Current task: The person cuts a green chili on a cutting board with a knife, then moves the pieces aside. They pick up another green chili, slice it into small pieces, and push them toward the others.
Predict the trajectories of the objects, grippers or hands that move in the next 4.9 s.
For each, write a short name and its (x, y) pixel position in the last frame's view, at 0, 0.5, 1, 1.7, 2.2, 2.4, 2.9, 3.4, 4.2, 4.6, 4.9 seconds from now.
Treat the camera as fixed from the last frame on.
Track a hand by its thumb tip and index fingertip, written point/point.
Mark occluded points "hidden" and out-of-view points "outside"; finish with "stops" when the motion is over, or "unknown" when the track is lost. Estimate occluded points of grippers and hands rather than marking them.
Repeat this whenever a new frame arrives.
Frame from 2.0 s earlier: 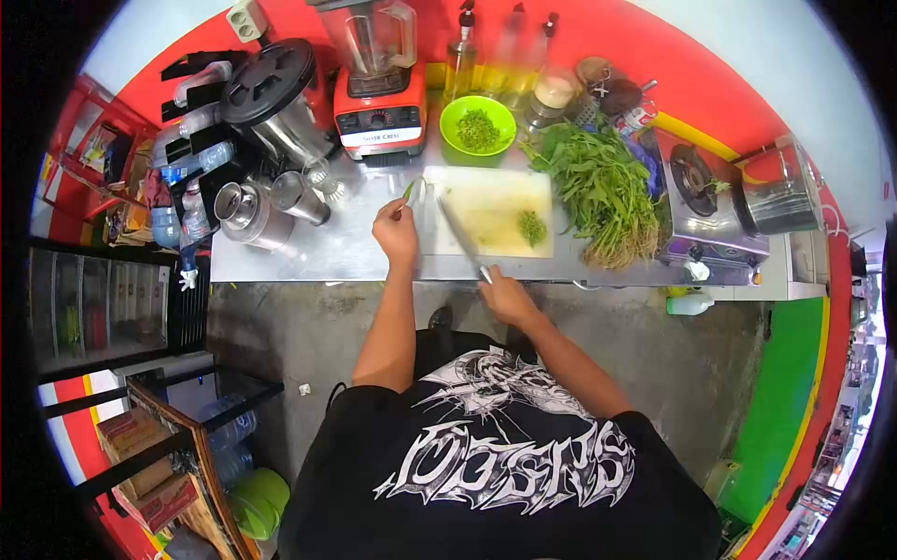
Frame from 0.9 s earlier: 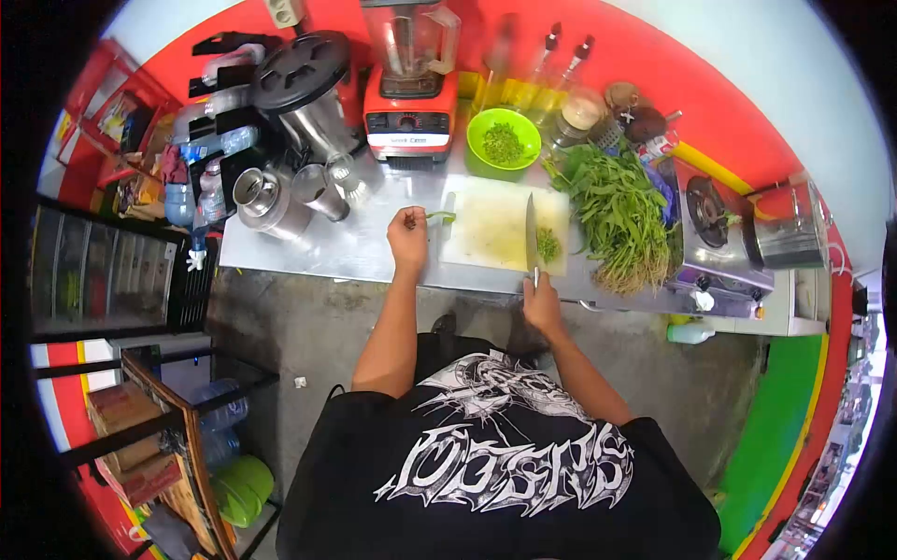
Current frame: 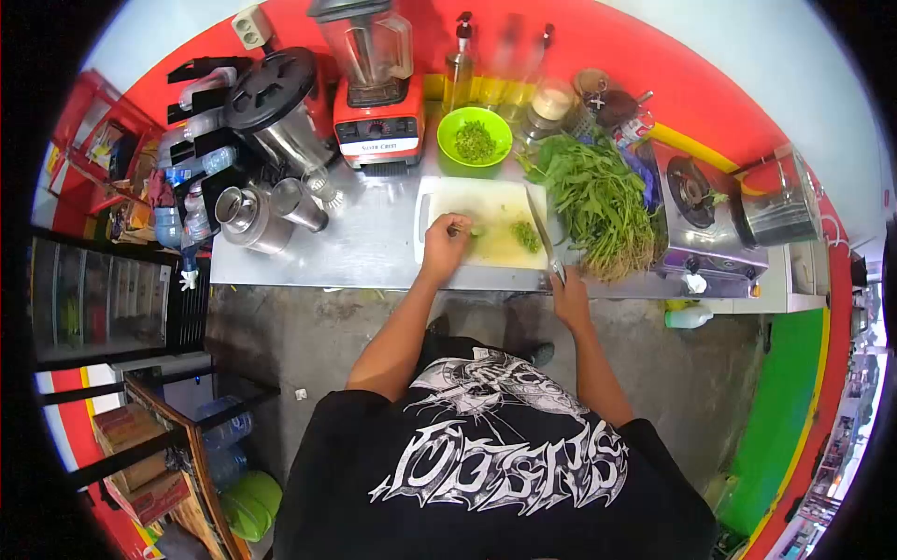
kitchen knife: (542, 235) (541, 236) (512, 235) (509, 231) (489, 232) (484, 237) (503, 239) (501, 241) (499, 235) (496, 229) (497, 239)
long green chili: (471, 232) (491, 223) (463, 224) (480, 242) stops
left hand: (466, 225)/(466, 219) (474, 215)/(465, 198) (459, 203)/(446, 191) (469, 218)/(464, 214) (455, 231)/(448, 230) (456, 233)/(448, 232) (449, 241)/(451, 236) (448, 256)/(480, 241) (449, 254)/(477, 240) (453, 255)/(478, 240) (451, 252)/(472, 235)
right hand: (553, 272)/(559, 267) (542, 271)/(551, 270) (520, 269)/(532, 264) (517, 262)/(525, 257) (506, 270)/(514, 266) (500, 275)/(509, 270) (511, 278)/(523, 270) (509, 279)/(520, 276) (508, 273)/(520, 269) (507, 266)/(520, 265) (505, 278)/(518, 273)

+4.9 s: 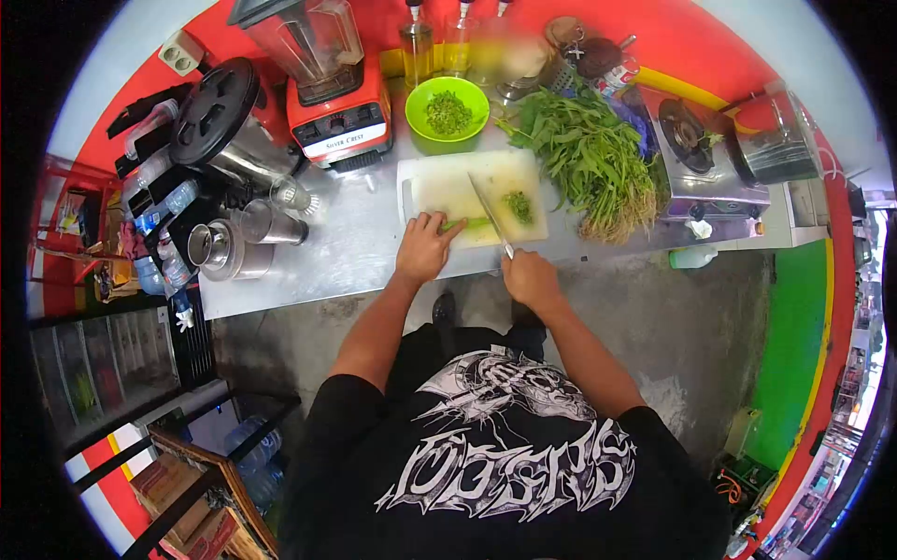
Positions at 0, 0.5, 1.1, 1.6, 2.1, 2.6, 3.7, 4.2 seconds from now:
kitchen knife: (491, 216) (491, 212) (486, 199) (479, 200) (482, 196) (482, 196) (482, 208) (480, 208)
right hand: (505, 256)/(519, 248) (500, 258)/(508, 253) (501, 252)/(504, 246) (494, 249)/(496, 242) (498, 248)/(503, 236) (499, 241)/(503, 231) (497, 255)/(504, 244) (496, 253)/(503, 245)

